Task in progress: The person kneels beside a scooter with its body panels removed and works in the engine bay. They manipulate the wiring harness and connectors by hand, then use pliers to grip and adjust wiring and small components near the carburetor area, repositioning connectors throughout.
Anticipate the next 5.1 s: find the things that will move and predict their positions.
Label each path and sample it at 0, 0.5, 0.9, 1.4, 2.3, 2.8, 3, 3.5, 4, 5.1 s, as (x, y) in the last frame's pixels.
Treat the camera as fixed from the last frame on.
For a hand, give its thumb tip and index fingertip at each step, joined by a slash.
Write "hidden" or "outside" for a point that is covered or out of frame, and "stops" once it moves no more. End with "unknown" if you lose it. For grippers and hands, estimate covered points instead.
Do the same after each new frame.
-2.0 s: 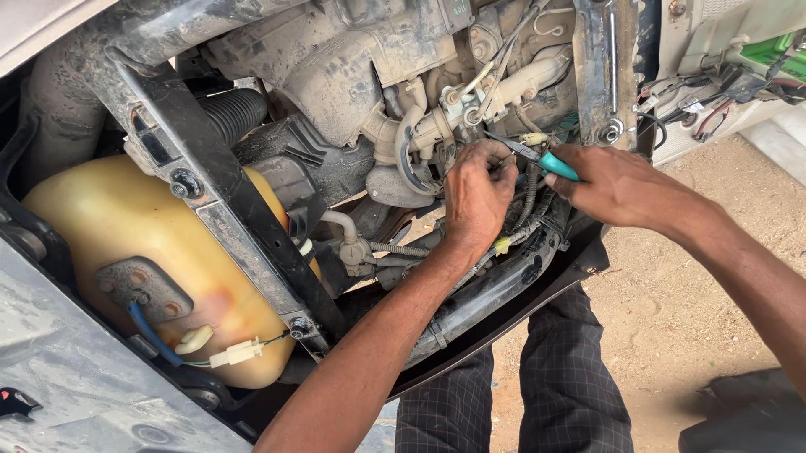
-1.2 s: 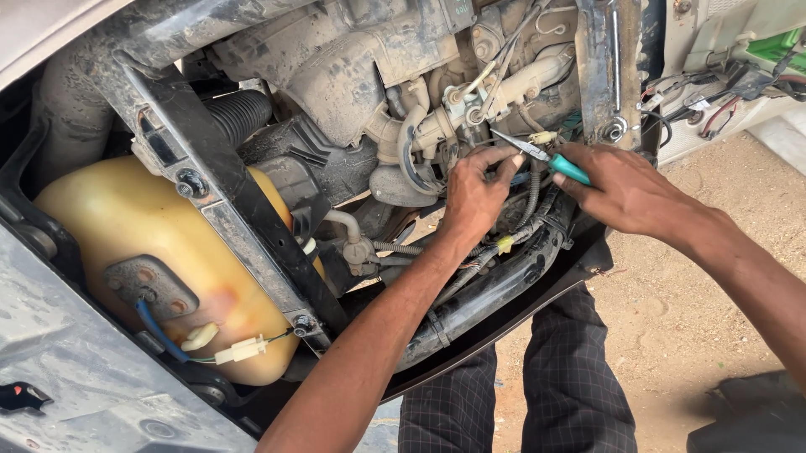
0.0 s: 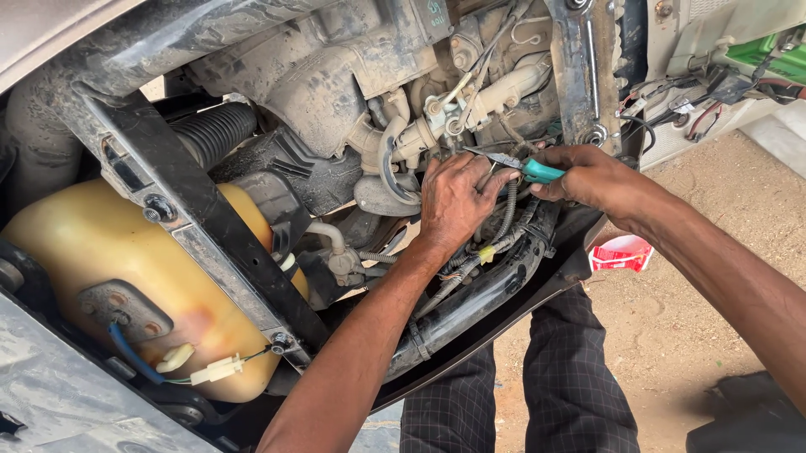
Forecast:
teal-handled needle-nose pliers: (525, 167) (521, 165) (518, 159) (512, 163) (518, 160) (525, 163) (524, 171) (523, 166) (528, 168) (559, 72)
thin electrical wire with bare end: (491, 169) (482, 163) (484, 152) (482, 152) (486, 158) (490, 166) (489, 170) (491, 166) (483, 166) (480, 151)
left hand: (513, 179)/(487, 181) (501, 169)/(482, 175) (482, 157)/(482, 151) (482, 156)/(481, 151) (486, 163)/(482, 157) (492, 169)/(487, 167) (507, 179)/(490, 173) (506, 174)/(485, 177) (509, 177)/(485, 178) (480, 162)/(481, 165)
right hand: (532, 192)/(531, 167) (524, 189)/(519, 162) (514, 186)/(507, 159) (512, 191)/(515, 160) (514, 186)/(525, 179) (525, 186)/(529, 171) (524, 193)/(524, 175) (526, 194)/(523, 167) (547, 196)/(531, 159) (568, 123)/(582, 57)

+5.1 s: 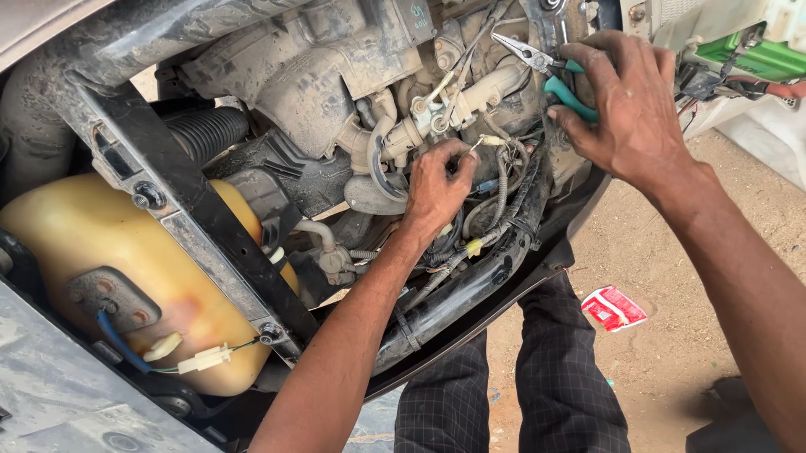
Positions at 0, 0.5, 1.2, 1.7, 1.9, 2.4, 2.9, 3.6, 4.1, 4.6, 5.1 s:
thin electrical wire with bare end: (474, 147) (480, 140) (507, 147) (500, 148) (501, 149) (503, 155) (506, 156) (501, 160) (500, 158) stops
left hand: (473, 158)/(475, 161) (472, 155)/(481, 145) (493, 163)/(498, 153) (497, 161)/(497, 154) (498, 161)/(497, 154) (503, 161)/(499, 154) (501, 159)/(499, 156) (494, 157)/(496, 154) (494, 154)/(497, 155) (486, 172)/(495, 159) (482, 175)/(489, 152)
right hand: (559, 119)/(572, 53) (516, 157)/(540, 155) (530, 164)/(529, 149) (514, 163)/(516, 151) (512, 162)/(518, 151) (520, 163)/(514, 145) (518, 163)/(516, 143) (517, 175)/(510, 152) (521, 177)/(506, 158) (516, 173)/(508, 149) (508, 174)/(503, 146)

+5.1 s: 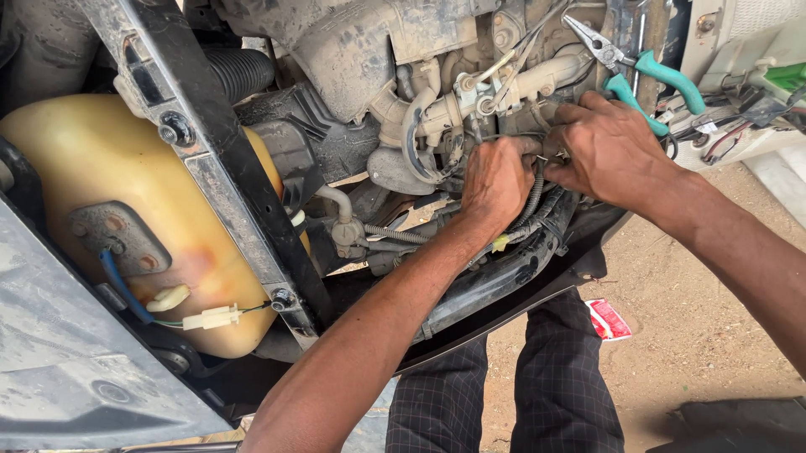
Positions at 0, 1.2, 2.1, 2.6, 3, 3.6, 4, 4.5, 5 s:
left hand: (524, 170)/(536, 148) (533, 160)/(544, 146) (545, 162)/(548, 157) (545, 165)/(549, 159) (544, 168)/(549, 160) (543, 167)/(544, 156) (541, 168)/(542, 160) (540, 166)/(543, 158) (528, 163)/(532, 149)
right hand: (556, 174)/(556, 145) (554, 175)/(565, 153) (572, 170)/(568, 149) (575, 173)/(575, 156) (567, 165)/(573, 147) (561, 165)/(566, 149) (563, 171)/(563, 154) (557, 169)/(562, 154) (545, 190)/(558, 147)

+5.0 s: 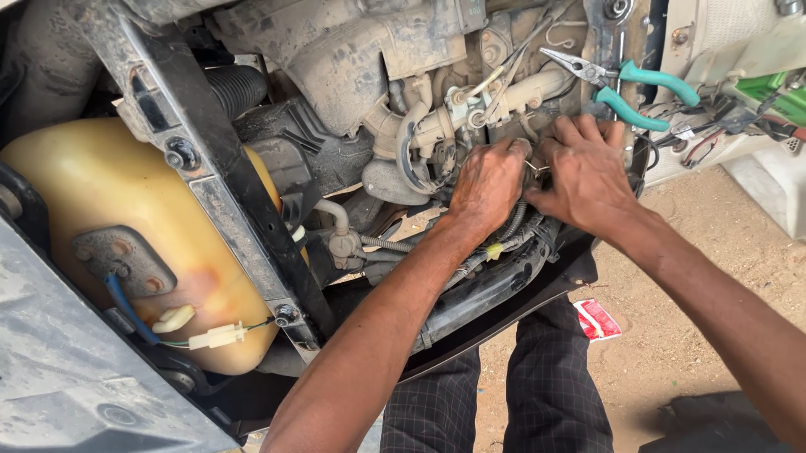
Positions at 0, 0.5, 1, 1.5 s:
right hand: (533, 192)/(544, 150) (542, 182)/(547, 157) (550, 164)/(548, 155) (545, 170)/(550, 152)

